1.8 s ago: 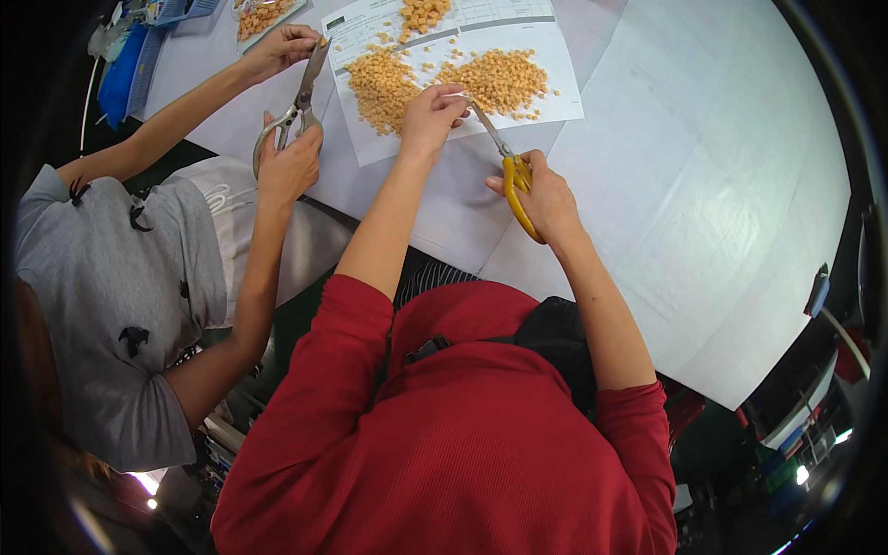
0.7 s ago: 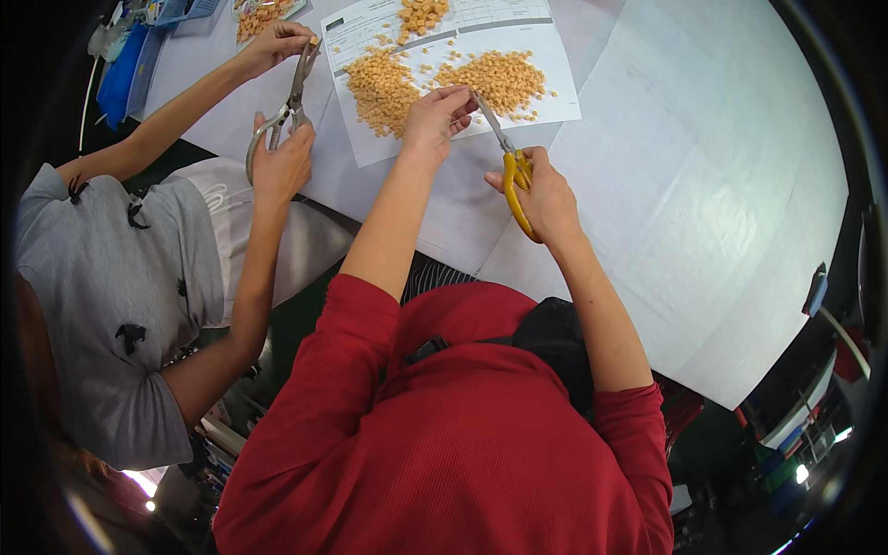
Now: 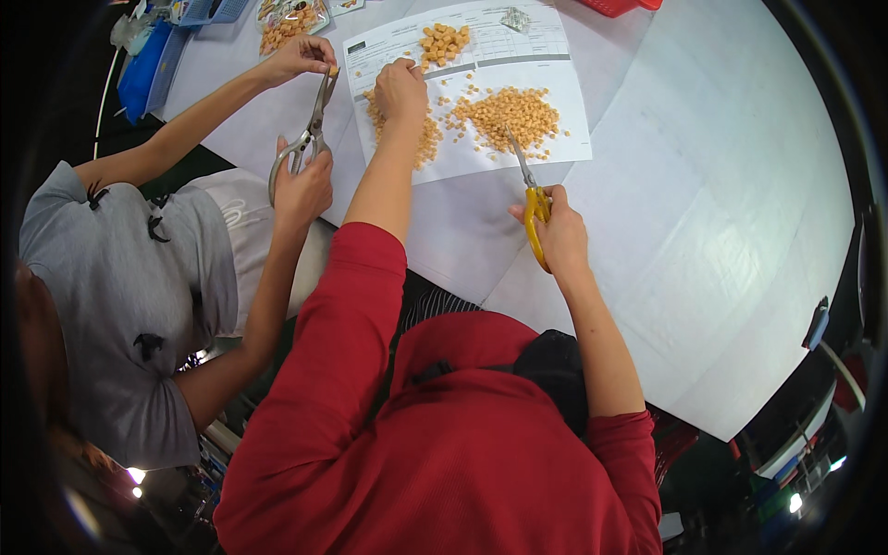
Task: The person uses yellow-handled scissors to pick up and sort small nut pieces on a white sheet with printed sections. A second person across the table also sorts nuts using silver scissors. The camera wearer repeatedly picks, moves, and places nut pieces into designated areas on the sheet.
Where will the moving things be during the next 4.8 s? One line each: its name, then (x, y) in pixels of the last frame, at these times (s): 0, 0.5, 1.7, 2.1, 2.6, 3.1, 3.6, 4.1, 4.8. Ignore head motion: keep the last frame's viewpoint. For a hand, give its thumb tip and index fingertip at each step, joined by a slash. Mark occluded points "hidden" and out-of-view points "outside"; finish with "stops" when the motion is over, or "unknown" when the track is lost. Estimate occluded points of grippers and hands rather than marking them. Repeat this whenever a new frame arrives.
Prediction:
yellow-handled scissors: (533, 194) (520, 184) (511, 199) stops
left hand: (415, 69)/(412, 66) (466, 99)/(472, 96) (468, 141)/(471, 137) (473, 142)/(473, 142) (465, 137)/(469, 129) stops
right hand: (517, 209)/(546, 197) (494, 204)/(536, 184) (486, 220)/(526, 205) stops

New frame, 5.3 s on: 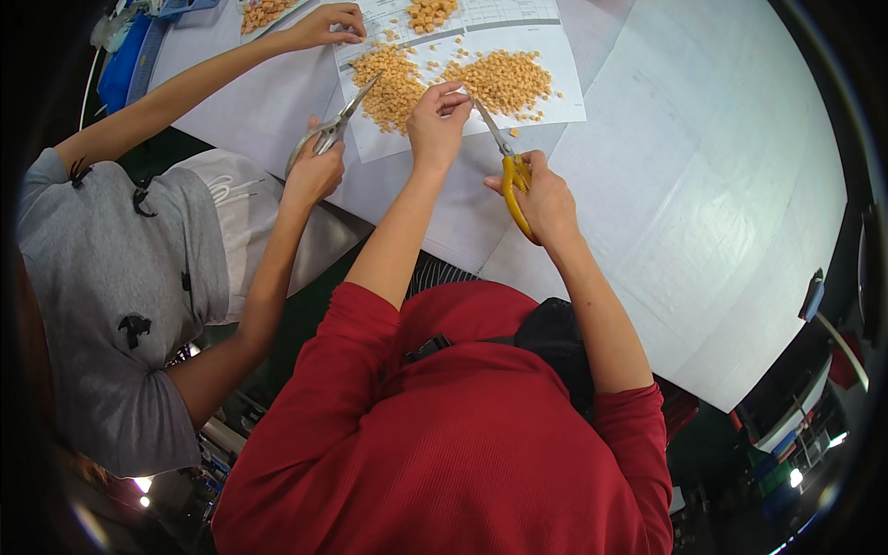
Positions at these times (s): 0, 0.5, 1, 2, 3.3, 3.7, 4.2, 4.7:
yellow-handled scissors: (509, 160) (529, 156) (516, 155) (539, 148) (511, 154) (508, 157) (506, 159) (529, 144)
left hand: (467, 103)/(460, 87) (467, 91)/(464, 85) (471, 89)/(471, 85) (502, 133)/(504, 127) (468, 97)/(468, 93) (466, 102)/(464, 96) (460, 100)/(456, 90) (476, 99)/(474, 92)
right hand: (484, 179)/(526, 165) (503, 168)/(540, 162) (489, 173)/(530, 158) (511, 162)/(551, 153) (489, 171)/(526, 158) (486, 174)/(523, 165) (485, 175)/(523, 159) (504, 157)/(541, 153)

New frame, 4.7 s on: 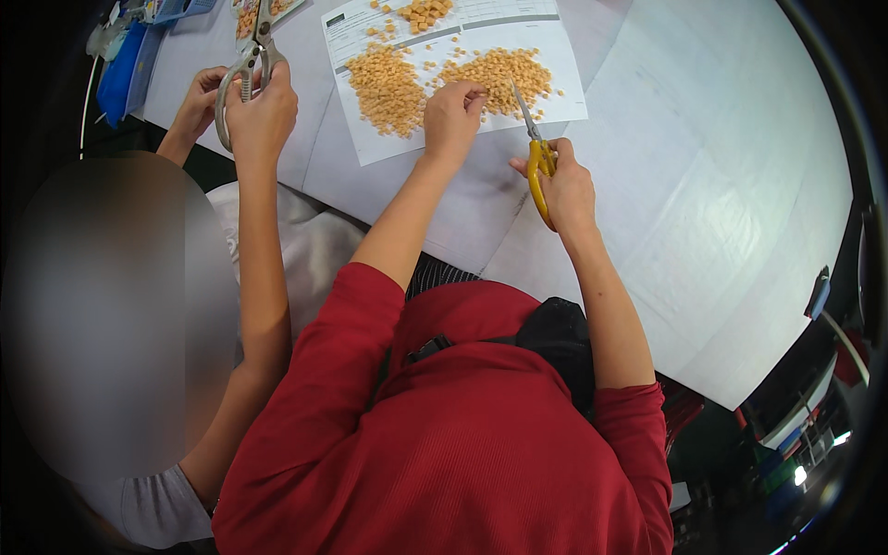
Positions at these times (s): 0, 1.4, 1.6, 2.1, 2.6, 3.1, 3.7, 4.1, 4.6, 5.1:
yellow-handled scissors: (537, 146) (517, 155) (516, 155) (521, 150) (526, 151) (512, 150) (509, 158) stops
left hand: (481, 98)/(480, 89) (461, 79)/(465, 78) (464, 82)/(469, 82) (421, 53)/(416, 46) (421, 33)/(414, 32) (456, 82)/(454, 78) (455, 95)/(454, 89) (456, 97)/(451, 86) (458, 98)/(457, 89) (461, 105)/(461, 104)
right hand: (509, 160)/(550, 155) (490, 177)/(534, 154) (488, 177)/(532, 154) (504, 169)/(536, 155) (514, 175)/(541, 157) (486, 174)/(528, 148) (482, 183)/(525, 159) (479, 184)/(520, 165) stops

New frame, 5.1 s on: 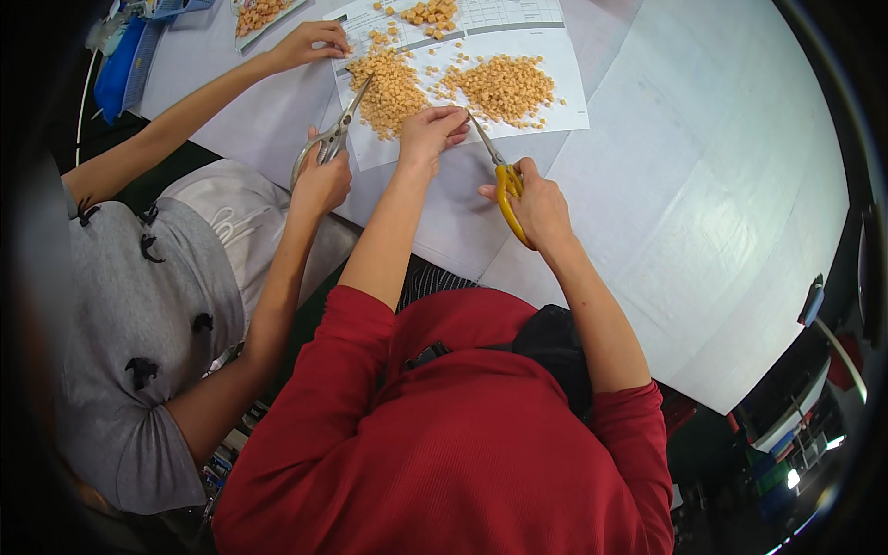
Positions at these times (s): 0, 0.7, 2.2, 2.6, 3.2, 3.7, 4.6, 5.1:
yellow-handled scissors: (504, 171) (506, 167) (529, 158) (511, 164) (519, 159) (533, 155) (520, 163) (520, 164)
left hand: (461, 113)/(460, 112) (460, 109)/(462, 105) (479, 110)/(476, 103) (465, 97)/(465, 91) (469, 95)/(465, 85) (472, 99)/(467, 96) stops
right hand: (477, 189)/(518, 178) (484, 191)/(522, 172) (503, 175)/(543, 165) (487, 183)/(527, 166) (495, 177)/(533, 164) (507, 170)/(546, 162) (495, 184)/(534, 166) (494, 186)/(534, 170)

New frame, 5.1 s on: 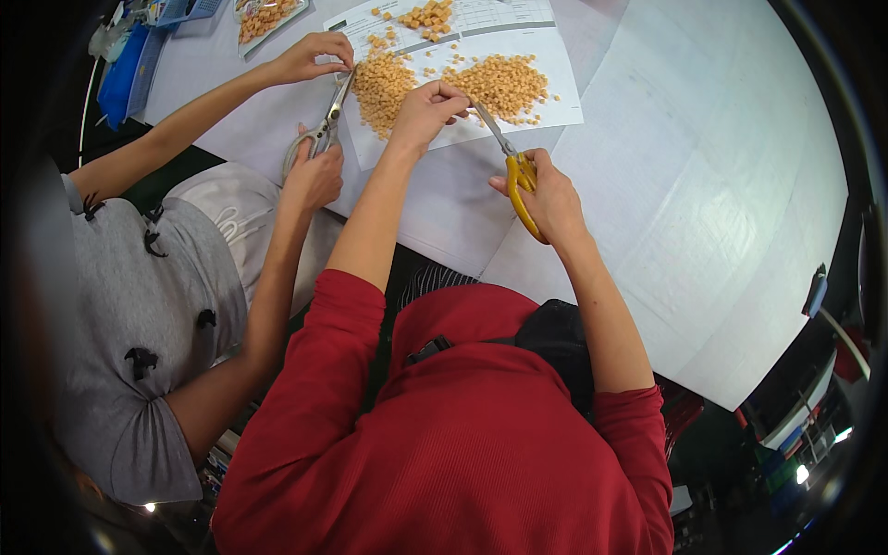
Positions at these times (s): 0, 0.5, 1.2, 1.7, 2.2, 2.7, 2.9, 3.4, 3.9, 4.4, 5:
yellow-handled scissors: (513, 160) (512, 161) (510, 160) (529, 150) (523, 156) (518, 159) (520, 154) (532, 157) (507, 157) (507, 161) (502, 164)
left hand: (467, 101)/(463, 100) (469, 101)/(467, 100) (459, 99)/(464, 94) (466, 110)/(463, 104) (472, 99)/(469, 95) (472, 95)/(471, 91) (458, 83)/(457, 80) (429, 36)/(425, 30) (448, 85)/(452, 86) (456, 96)/(459, 91) (452, 104)/(455, 100)
right hand: (488, 182)/(527, 165) (488, 180)/(525, 170) (488, 182)/(527, 160) (511, 171)/(542, 158) (499, 174)/(538, 161) (494, 178)/(532, 161) (504, 174)/(535, 161) (514, 173)/(543, 160) (482, 180)/(522, 157) (481, 184)/(522, 160) (477, 187)/(517, 165)

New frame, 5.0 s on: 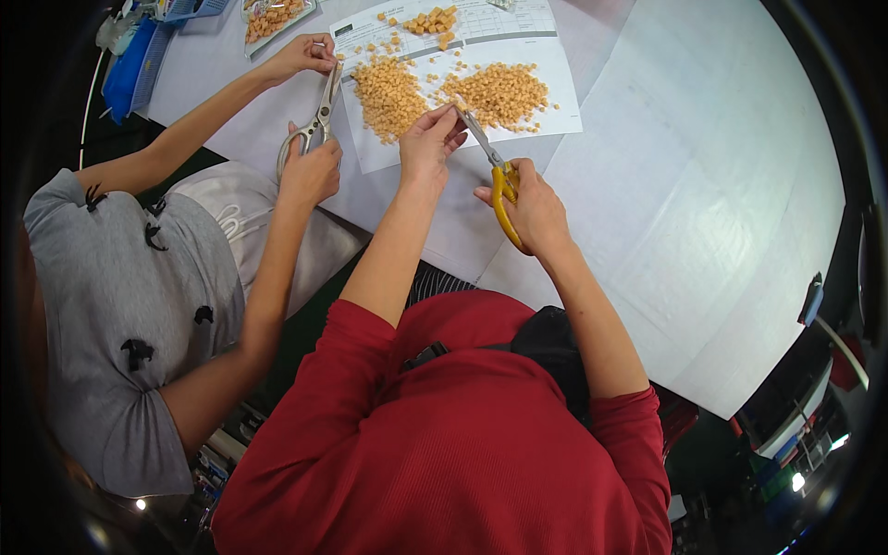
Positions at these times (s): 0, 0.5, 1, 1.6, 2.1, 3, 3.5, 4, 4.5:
yellow-handled scissors: (499, 171) (500, 176) (500, 174) (502, 175) (505, 172) (535, 159) (511, 163) (511, 164) (529, 159)
left hand: (451, 111)/(454, 106) (458, 122)/(459, 121) (451, 111)/(453, 108) (456, 118)/(459, 118) (456, 119)/(457, 109) (482, 111)/(478, 107) (461, 94)/(465, 87) (463, 97)/(464, 89) (456, 104)/(454, 101)
right hand: (474, 193)/(514, 172) (479, 195)/(517, 184) (477, 193)/(515, 176) (479, 195)/(517, 178) (482, 193)/(519, 179) (508, 171)/(546, 167) (487, 183)/(525, 165) (485, 185)/(526, 167) (503, 176)/(541, 166)

